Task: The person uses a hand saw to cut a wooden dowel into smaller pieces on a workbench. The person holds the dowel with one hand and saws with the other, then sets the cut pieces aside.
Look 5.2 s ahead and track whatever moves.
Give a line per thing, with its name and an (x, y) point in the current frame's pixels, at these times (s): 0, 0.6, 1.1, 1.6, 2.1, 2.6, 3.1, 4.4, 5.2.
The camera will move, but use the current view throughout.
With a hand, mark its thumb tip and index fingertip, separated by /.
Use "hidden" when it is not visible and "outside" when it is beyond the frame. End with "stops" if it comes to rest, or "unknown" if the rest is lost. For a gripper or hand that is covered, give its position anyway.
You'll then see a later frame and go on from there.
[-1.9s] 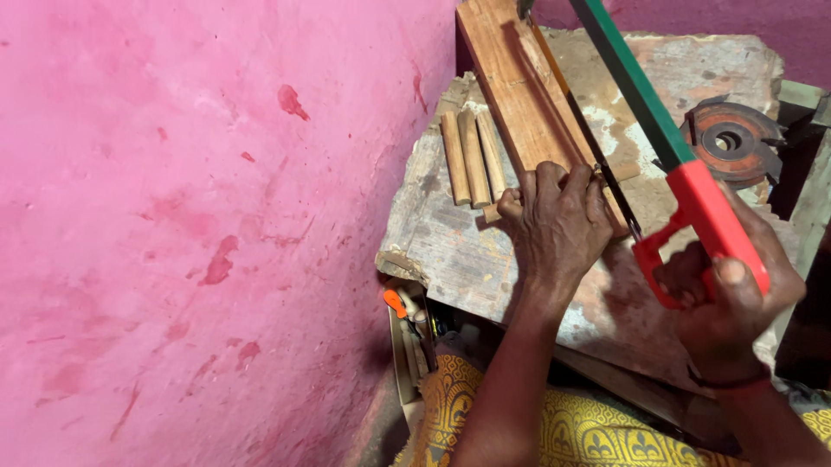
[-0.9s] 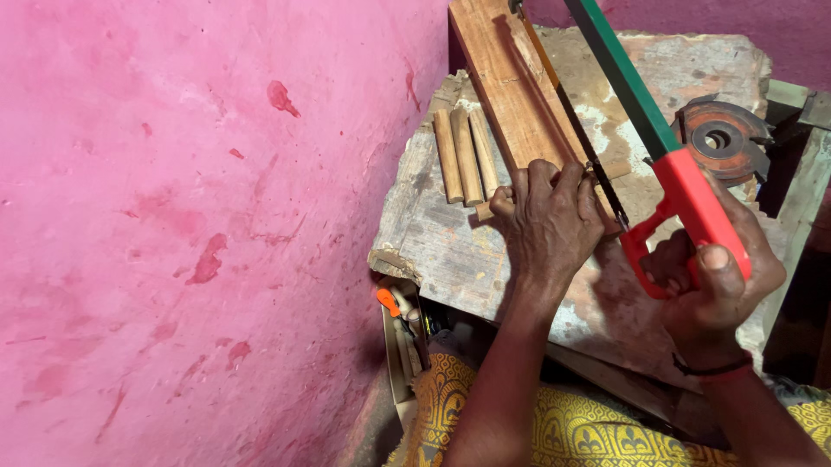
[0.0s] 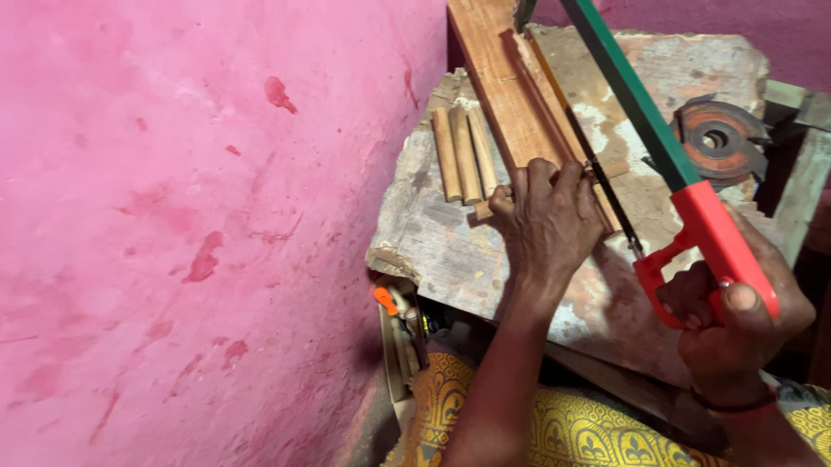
green hacksaw with red handle: (667, 154) (666, 150) (669, 158) (671, 161) (671, 163) (671, 153) (666, 137) (672, 160) (662, 139)
right hand: (737, 276)/(696, 215) (731, 273)/(699, 206) (738, 279)/(691, 211) (746, 283)/(707, 224) (740, 286)/(699, 216) (730, 271)/(691, 206) (716, 263)/(698, 196) (740, 280)/(705, 222) (722, 251)/(688, 180)

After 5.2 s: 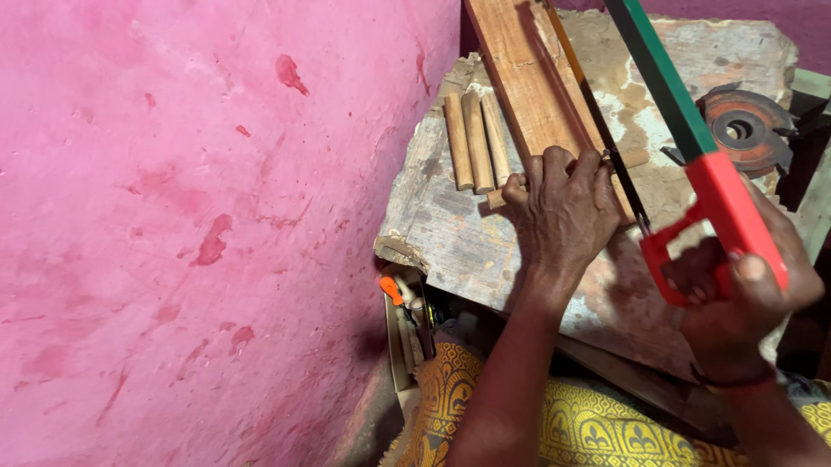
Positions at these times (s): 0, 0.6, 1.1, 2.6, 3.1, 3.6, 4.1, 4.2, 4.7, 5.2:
green hacksaw with red handle: (689, 127) (692, 133) (694, 142) (694, 144) (698, 146) (699, 151) (699, 153) (696, 143) (702, 153) (703, 154)
right hand: (751, 247)/(714, 173) (755, 258)/(712, 186) (768, 265)/(719, 195) (759, 269)/(709, 209) (766, 276)/(710, 213) (760, 282)/(712, 217) (768, 278)/(711, 217) (754, 268)/(711, 203) (766, 283)/(711, 219) (772, 284)/(723, 217)

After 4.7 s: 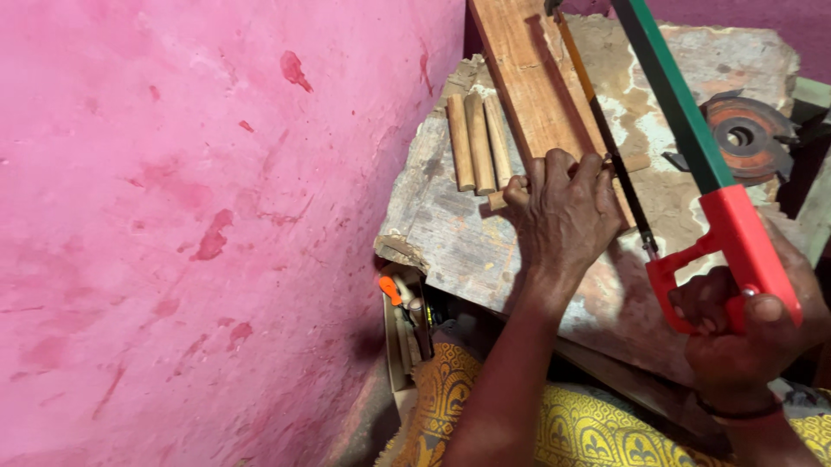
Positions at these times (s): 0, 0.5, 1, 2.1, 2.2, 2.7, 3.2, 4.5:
right hand: (770, 288)/(713, 223) (775, 290)/(725, 221) (759, 283)/(713, 213) (758, 275)/(714, 210) (772, 294)/(721, 228) (760, 284)/(715, 223) (751, 273)/(710, 207) (767, 287)/(716, 222)

